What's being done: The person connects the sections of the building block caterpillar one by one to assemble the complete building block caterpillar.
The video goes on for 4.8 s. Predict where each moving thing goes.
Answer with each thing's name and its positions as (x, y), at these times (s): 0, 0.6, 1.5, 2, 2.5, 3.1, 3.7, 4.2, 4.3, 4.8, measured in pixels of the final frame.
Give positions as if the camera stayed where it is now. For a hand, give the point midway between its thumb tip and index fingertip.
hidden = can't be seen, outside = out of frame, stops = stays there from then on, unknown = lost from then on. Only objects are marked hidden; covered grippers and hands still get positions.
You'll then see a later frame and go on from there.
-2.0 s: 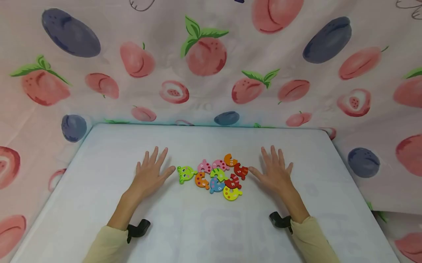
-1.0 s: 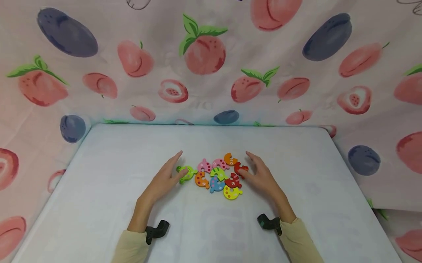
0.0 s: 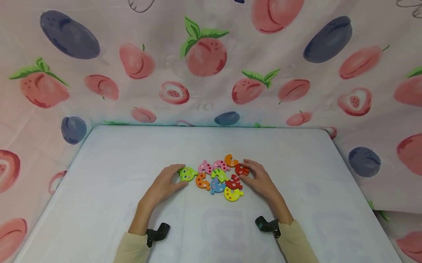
green caterpillar head block: (187, 175) (186, 175) (185, 175) (185, 176) (184, 176) (184, 177) (183, 177) (183, 178) (182, 178) (178, 177)
red dotted caterpillar block: (242, 170) (245, 168) (248, 169) (248, 169) (248, 168) (248, 166) (221, 173) (209, 178) (208, 178) (188, 190)
right hand: (241, 170) (247, 168) (245, 167) (245, 168) (245, 166) (244, 165) (218, 171) (205, 177) (204, 177) (184, 188)

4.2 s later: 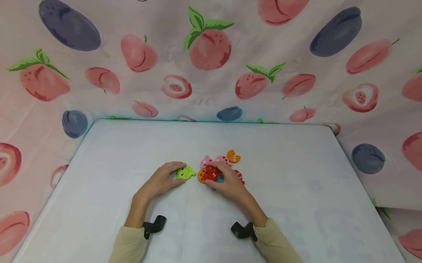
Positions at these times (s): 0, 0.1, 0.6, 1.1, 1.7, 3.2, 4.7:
green caterpillar head block: (185, 173) (184, 173) (180, 172) (175, 172) stops
red dotted caterpillar block: (211, 174) (210, 174) (190, 185) (187, 176) stops
orange dotted caterpillar block: (201, 176) (201, 176) (201, 176) (207, 169) (208, 170) (212, 168) (212, 167)
right hand: (207, 172) (206, 173) (187, 184) (184, 175) stops

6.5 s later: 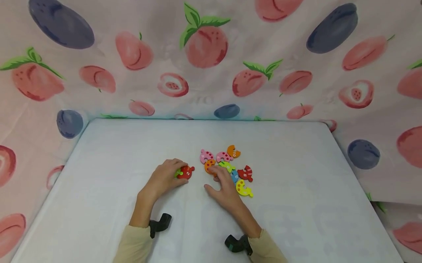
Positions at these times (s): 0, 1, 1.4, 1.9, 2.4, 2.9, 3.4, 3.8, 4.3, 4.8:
orange dotted caterpillar block: (210, 166) (210, 165) (210, 166) (209, 166) (210, 167) (211, 167) (197, 171) stops
green caterpillar body block: (226, 166) (233, 156) stops
blue caterpillar block: (235, 176) (239, 166) stops
pink caterpillar block with dark spots: (224, 157) (227, 148) stops
orange caterpillar tail block: (233, 152) (235, 141) stops
right hand: (207, 177) (210, 165) (210, 165) (210, 166) (208, 168) (209, 167) (196, 171) stops

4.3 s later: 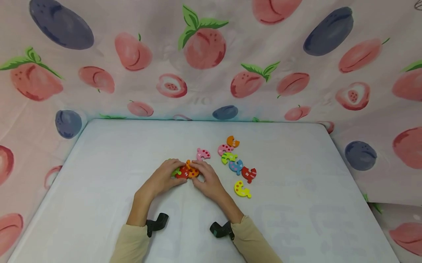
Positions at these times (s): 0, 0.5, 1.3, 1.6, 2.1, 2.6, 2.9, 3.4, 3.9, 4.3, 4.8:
green caterpillar head block: (175, 171) (175, 171) (175, 171) (174, 170) (173, 167) (173, 164) (172, 163) (172, 161) (173, 152) stops
red dotted caterpillar block: (183, 172) (183, 172) (183, 172) (183, 173) (183, 173) (183, 173) (183, 174) (180, 171) (177, 161) stops
orange dotted caterpillar block: (193, 172) (193, 170) (193, 170) (193, 170) (193, 170) (193, 170) (193, 170) (192, 169) (185, 168) stops
left hand: (188, 172) (188, 173) (188, 173) (188, 173) (189, 174) (189, 175) (190, 175) (187, 172) (180, 167) (186, 167) (185, 165)
right hand: (192, 171) (193, 169) (193, 169) (192, 169) (193, 169) (195, 169) (195, 169) (196, 169) (197, 167) (200, 160) (200, 158)

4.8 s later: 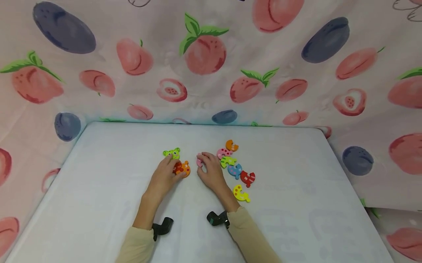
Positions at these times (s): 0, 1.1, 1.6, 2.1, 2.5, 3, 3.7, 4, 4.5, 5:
pink dotted caterpillar block: (200, 162) (198, 165) (197, 165) (191, 162) stops
right hand: (199, 161) (198, 164) (197, 165) (190, 162) (188, 161) (187, 161) (191, 161) (196, 158) (199, 160) (210, 164)

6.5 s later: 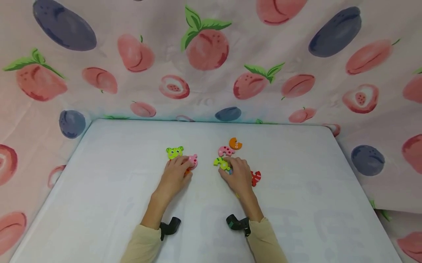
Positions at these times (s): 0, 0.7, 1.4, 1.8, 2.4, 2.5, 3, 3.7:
green caterpillar body block: (222, 164) (220, 165) (225, 162) (217, 161) (197, 160) stops
right hand: (223, 163) (220, 165) (224, 161) (214, 159) (196, 159) stops

